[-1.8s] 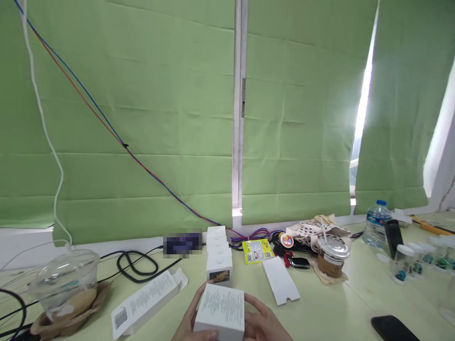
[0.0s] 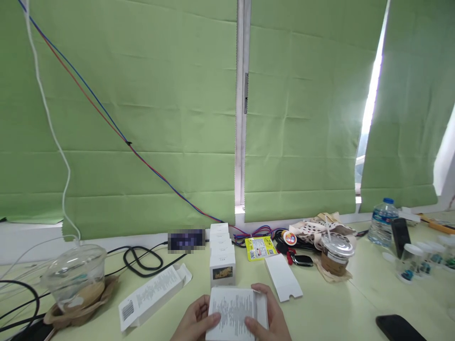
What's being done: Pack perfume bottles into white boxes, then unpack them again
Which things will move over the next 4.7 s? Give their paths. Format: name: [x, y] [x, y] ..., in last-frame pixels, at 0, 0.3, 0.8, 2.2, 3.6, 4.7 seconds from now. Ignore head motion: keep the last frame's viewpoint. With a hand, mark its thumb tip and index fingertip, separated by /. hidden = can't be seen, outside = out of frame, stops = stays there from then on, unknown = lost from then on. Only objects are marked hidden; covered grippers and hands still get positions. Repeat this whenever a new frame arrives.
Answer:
white printed perfume box: [232, 314] [231, 309] [230, 311] [156, 286] stops
white cardboard insert: hidden hidden hidden [251, 310] [213, 271] [287, 304]
round glass perfume bottle: hidden hidden hidden hidden [250, 315] [235, 316]
left hand: [220, 312]/[222, 304] [224, 302]/[219, 307] [222, 295]/[217, 300] [176, 277]/[164, 259] [213, 281]/[192, 272] [243, 315]/[238, 320]
right hand: [250, 318]/[252, 290] [249, 311]/[253, 288] [251, 311]/[251, 294] [252, 297]/[249, 295] [248, 303]/[249, 311] unknown

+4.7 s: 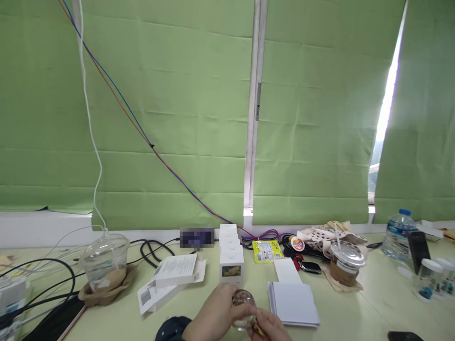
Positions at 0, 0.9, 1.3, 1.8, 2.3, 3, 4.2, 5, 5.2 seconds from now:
white printed perfume box: [231, 270] [231, 270] [231, 270] [231, 270] [231, 270] [231, 270] [233, 275] [241, 316] [243, 317]
white cardboard insert: [294, 303] [294, 303] [294, 303] [293, 294] [284, 250] stops
round glass perfume bottle: [243, 309] [232, 321] [226, 320] [226, 321] [227, 328] [230, 340] outside stops
small grey and gold cap: hidden outside outside outside outside [259, 330] [258, 294] stops
small grey and gold cap: hidden [252, 331] outside outside outside [268, 336] [265, 295] stops
left hand: [252, 309]/[246, 313] [235, 337]/[233, 312] outside/[227, 311] outside/[227, 313] unknown

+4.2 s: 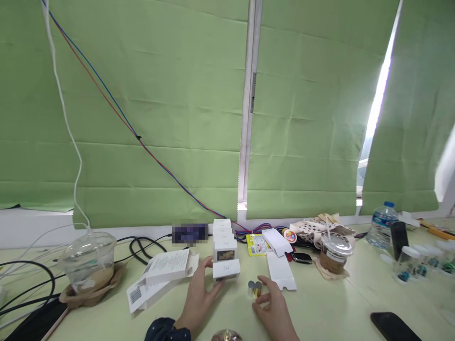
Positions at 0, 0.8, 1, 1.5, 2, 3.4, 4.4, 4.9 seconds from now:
white printed perfume box: [226, 270] [236, 312] [238, 313] [236, 296] [228, 295] [237, 294] [237, 289] [236, 289]
left hand: [221, 279]/[217, 260] outside/[248, 300] outside/[248, 302] [228, 326]/[227, 264] [221, 320]/[222, 266] [227, 293]/[223, 285] [226, 291]/[221, 280] [221, 292]/[217, 280]
right hand: [256, 302]/[257, 279] [248, 292]/[254, 320] [248, 297]/[258, 317] [254, 292]/[264, 313] [251, 301]/[255, 301] [260, 292]/[264, 293] [258, 297]/[257, 287] [257, 297]/[256, 288]

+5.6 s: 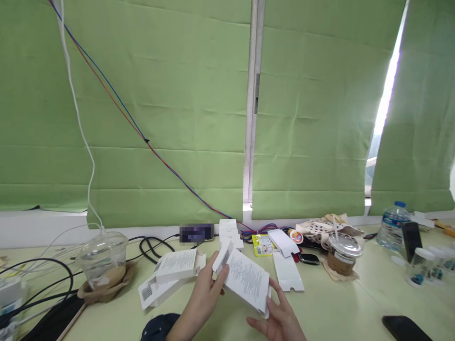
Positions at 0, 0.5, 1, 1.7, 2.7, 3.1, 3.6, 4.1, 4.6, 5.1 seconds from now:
white printed perfume box: [246, 279] [221, 268] [173, 258] stops
white cardboard insert: hidden [256, 299] [257, 300] [257, 296] [263, 240] stops
round glass perfume bottle: hidden hidden hidden hidden [257, 310] [252, 301] [238, 307] [236, 318] [237, 332] [236, 328]
left hand: [231, 262]/[231, 255] [210, 251]/[209, 246] [161, 250]/[150, 250] [257, 327]/[256, 280] [268, 282]/[267, 254] [261, 315]/[256, 299] [238, 317]/[235, 299] [234, 335]/[235, 302] [225, 328]/[237, 322] [230, 270]/[218, 277]
right hand: [265, 293]/[268, 278] [264, 290]/[260, 290] [264, 289]/[259, 294] [266, 289]/[247, 292] [263, 289]/[256, 298] [259, 306]/[254, 307] [256, 306]/[245, 302] [255, 308]/[254, 300] [260, 319]/[255, 292] [262, 328]/[249, 305]

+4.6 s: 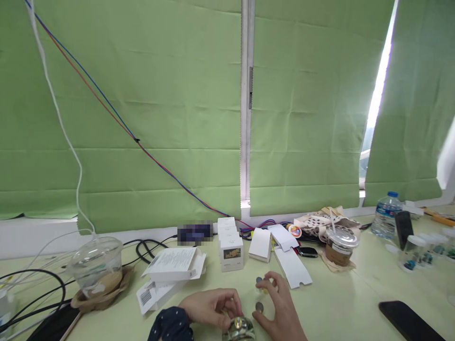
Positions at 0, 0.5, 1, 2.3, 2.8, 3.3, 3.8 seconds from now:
white printed perfume box: [232, 253] [232, 253] [232, 253] [233, 257] [246, 275] [241, 279] [235, 271]
small grey and gold cap: [259, 282] hidden hidden [251, 319] stops
small grey and gold cap: [267, 284] hidden hidden [260, 317] stops
small grey and gold cap: [259, 308] [260, 308] [259, 322] hidden hidden hidden hidden
left hand: [227, 329]/[239, 320] [230, 269]/[218, 277] [227, 269]/[222, 257] [227, 270]/[223, 257] [241, 288]/[243, 268] [239, 303]/[233, 263] [232, 288]/[228, 261]
right hand: [262, 315]/[255, 289] [264, 324]/[250, 302] [253, 340]/[253, 321] [247, 249]/[243, 244] [251, 266]/[254, 257] [250, 266]/[258, 262] [257, 262]/[259, 257]

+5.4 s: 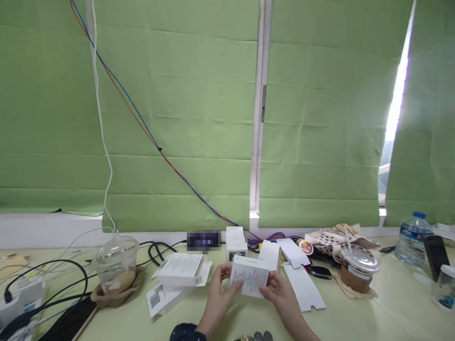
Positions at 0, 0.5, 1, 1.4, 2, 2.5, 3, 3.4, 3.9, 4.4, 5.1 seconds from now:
white printed perfume box: [249, 277] [251, 279] [248, 278] [248, 274] [186, 248] [185, 257] stops
white cardboard insert: hidden hidden hidden hidden [263, 272] [258, 277] [253, 280] [255, 281] [248, 243] [283, 240] [283, 240]
round glass perfume bottle: hidden hidden hidden hidden hidden hidden hidden hidden [267, 293] [263, 282] [246, 285]
left hand: [242, 277]/[233, 271] [244, 283]/[233, 278] [242, 277]/[231, 272] [239, 265]/[234, 269] [174, 237]/[157, 237] [226, 262]/[221, 237] [254, 291]/[249, 254] [256, 294]/[250, 261] [253, 247]/[237, 233] [274, 309]/[272, 271] [253, 273]/[244, 278]
right hand: [261, 286]/[262, 278] [264, 284]/[261, 272] [263, 283]/[260, 273] [261, 276]/[255, 271] [270, 268]/[266, 272] [265, 272]/[258, 276] [259, 273]/[250, 277] [262, 270]/[254, 276] [266, 276]/[266, 280] [269, 266]/[263, 274] [259, 281]/[259, 286]

